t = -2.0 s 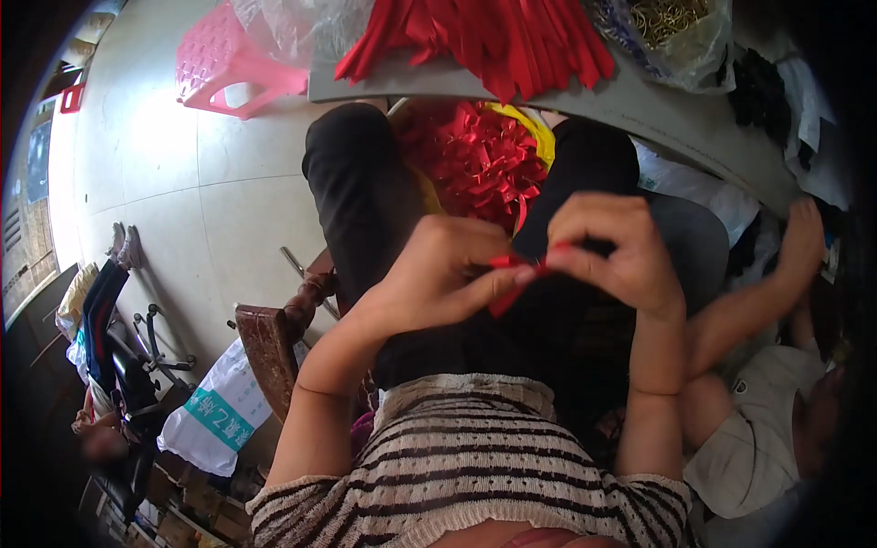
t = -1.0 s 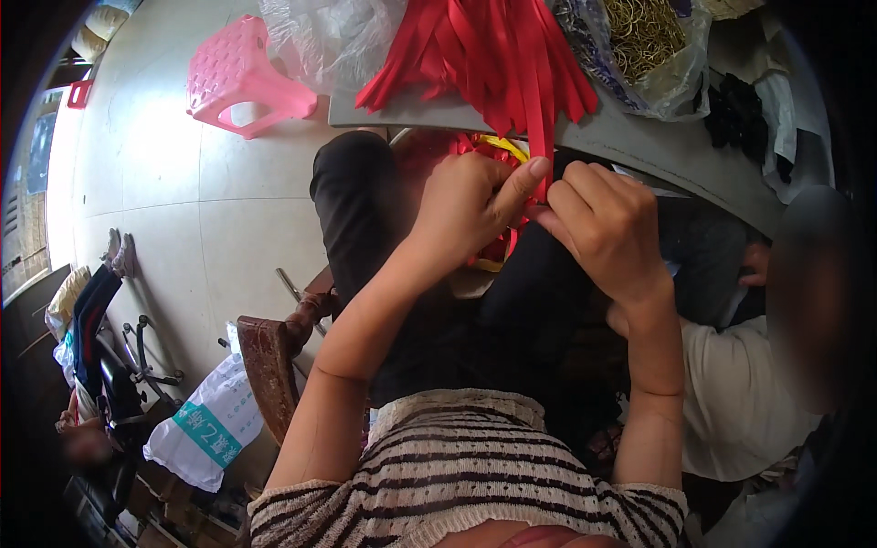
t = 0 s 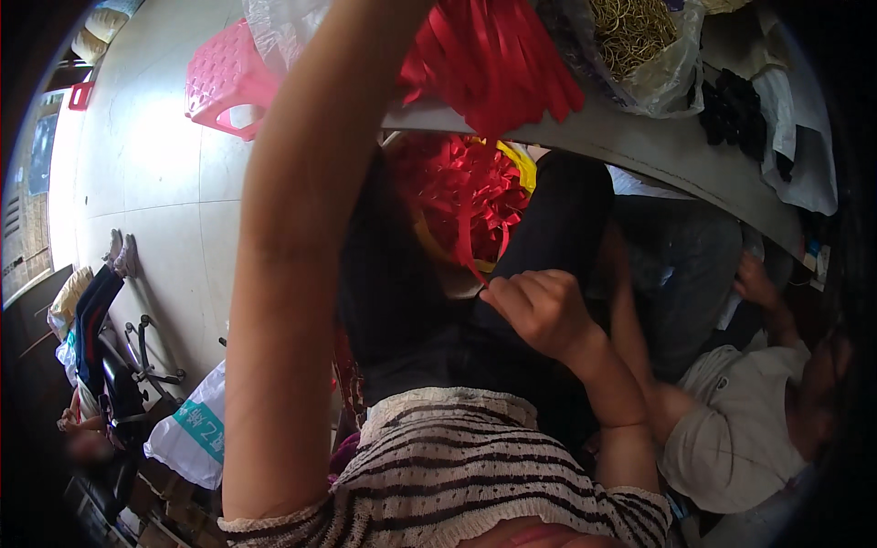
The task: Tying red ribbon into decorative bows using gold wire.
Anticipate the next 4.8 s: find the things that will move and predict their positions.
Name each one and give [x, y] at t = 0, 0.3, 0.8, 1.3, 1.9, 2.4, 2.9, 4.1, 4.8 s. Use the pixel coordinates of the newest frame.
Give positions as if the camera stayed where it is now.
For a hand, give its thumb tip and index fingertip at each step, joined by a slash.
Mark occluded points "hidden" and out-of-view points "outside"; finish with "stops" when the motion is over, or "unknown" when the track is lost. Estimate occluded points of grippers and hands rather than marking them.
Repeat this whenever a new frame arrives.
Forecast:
red ribbon strip: [466, 219] [460, 232] [549, 270] [472, 266] [522, 273] [531, 269] [522, 256] [490, 280] [497, 299]
left hand: outside outside [516, 263]/[521, 261] [465, 213]/[475, 193] [518, 280]/[499, 206] [504, 286]/[516, 245] [498, 287]/[511, 231] [478, 254]/[474, 254] [503, 298]/[506, 273]
right hand: [490, 294]/[505, 292] [518, 277]/[536, 278] [513, 280]/[521, 255] [472, 389]/[458, 374] [539, 250]/[546, 247] [586, 222]/[602, 217] [509, 280]/[521, 249] [520, 299]/[520, 292] [524, 282]/[525, 270]

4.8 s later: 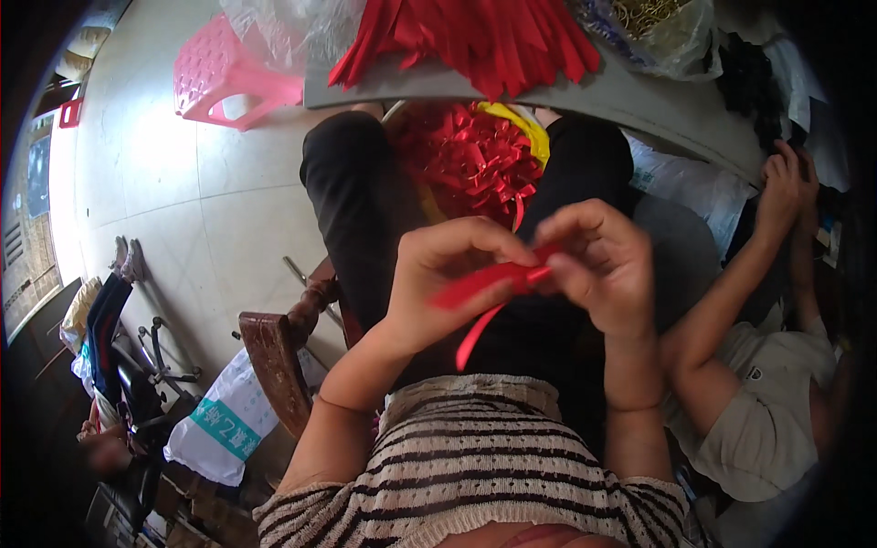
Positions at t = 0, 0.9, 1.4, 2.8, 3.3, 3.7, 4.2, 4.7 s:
red ribbon strip: [518, 279] [526, 254] [518, 199] [504, 204] [539, 265] [536, 277] [517, 268] [455, 241]
gold wire tie: hidden [675, 37] [567, 198] hidden [545, 247] [539, 261] hidden hidden
left hand: [524, 279]/[527, 250] [529, 257]/[534, 231] [545, 219]/[542, 196] [517, 211]/[525, 198] [533, 259]/[537, 242] [534, 280]/[532, 263] [501, 283]/[511, 257] [436, 257]/[427, 242]
right hand: [547, 259]/[548, 246] [687, 34]/[681, 37] [595, 196]/[598, 186] [557, 230]/[554, 204] [552, 272]/[561, 251] [552, 293]/[565, 278] [535, 260]/[546, 261] [473, 224]/[484, 219]

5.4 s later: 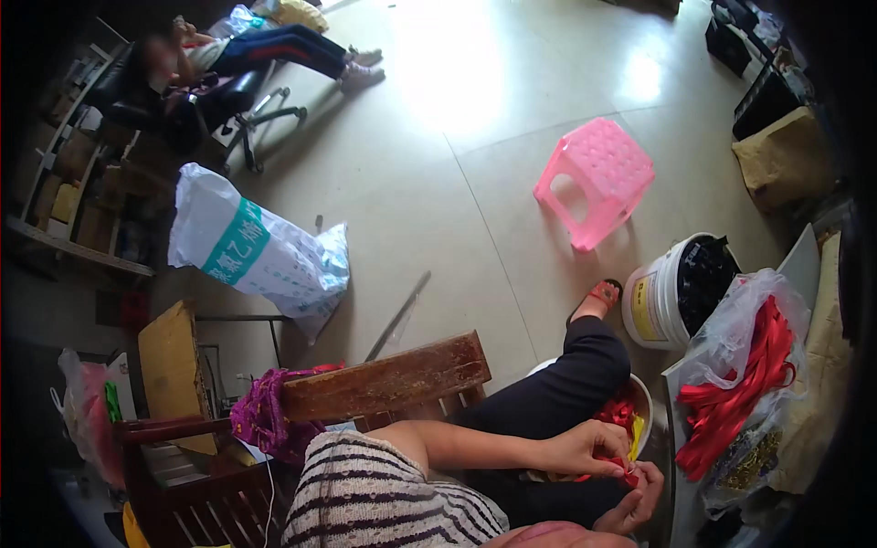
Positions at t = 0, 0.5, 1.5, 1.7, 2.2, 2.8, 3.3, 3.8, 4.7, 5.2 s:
red ribbon strip: [626, 475] [635, 496] [622, 510] [630, 503] [629, 507] [613, 520] [616, 513] [622, 509] [604, 528] hidden
left hand: [617, 478]/[624, 471] [630, 501]/[631, 500] [626, 504]/[616, 501] [628, 506]/[625, 498] [614, 507]/[629, 500] [612, 515]/[604, 513] [606, 522]/[616, 512] [624, 517]/[625, 509] [609, 523]/[596, 517] [608, 472]/[616, 460]
right hand: [639, 491]/[631, 471] [660, 508]/[637, 487] [631, 509]/[624, 510] [641, 505]/[635, 506] [642, 508]/[633, 507] [618, 528]/[619, 530] [627, 519]/[625, 521] [618, 522]/[608, 521] [612, 531]/[605, 532] [673, 476]/[676, 477]

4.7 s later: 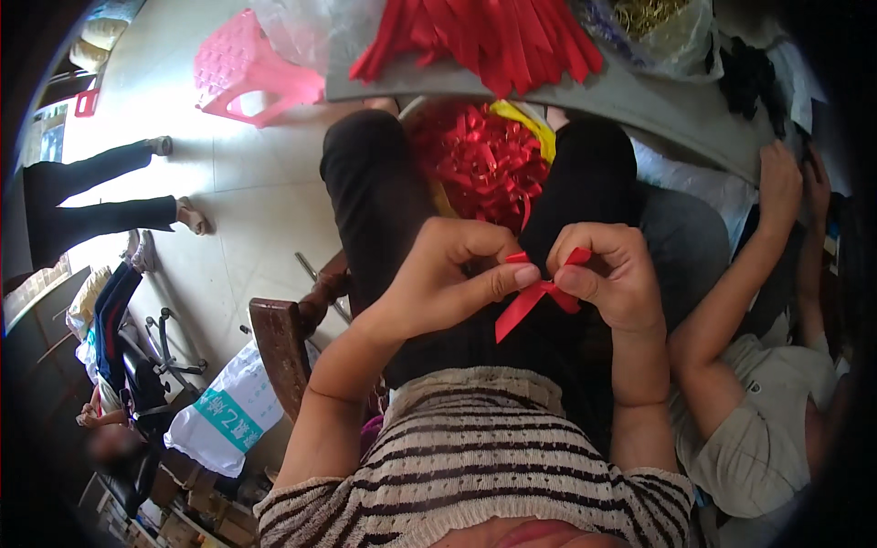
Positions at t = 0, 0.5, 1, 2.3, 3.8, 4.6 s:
red ribbon strip: hidden hidden [535, 96] [592, 162] [556, 241] [519, 277]
left hand: [531, 279]/[510, 286] [503, 200]/[490, 182] [533, 137]/[552, 159] [533, 218]/[556, 185] [544, 252]/[548, 232] [525, 272]/[527, 250]
right hand: [558, 278]/[563, 280] [553, 114]/[563, 106] [533, 239]/[542, 239] [633, 121]/[657, 122] [579, 238]/[579, 228] [543, 219]/[538, 212]

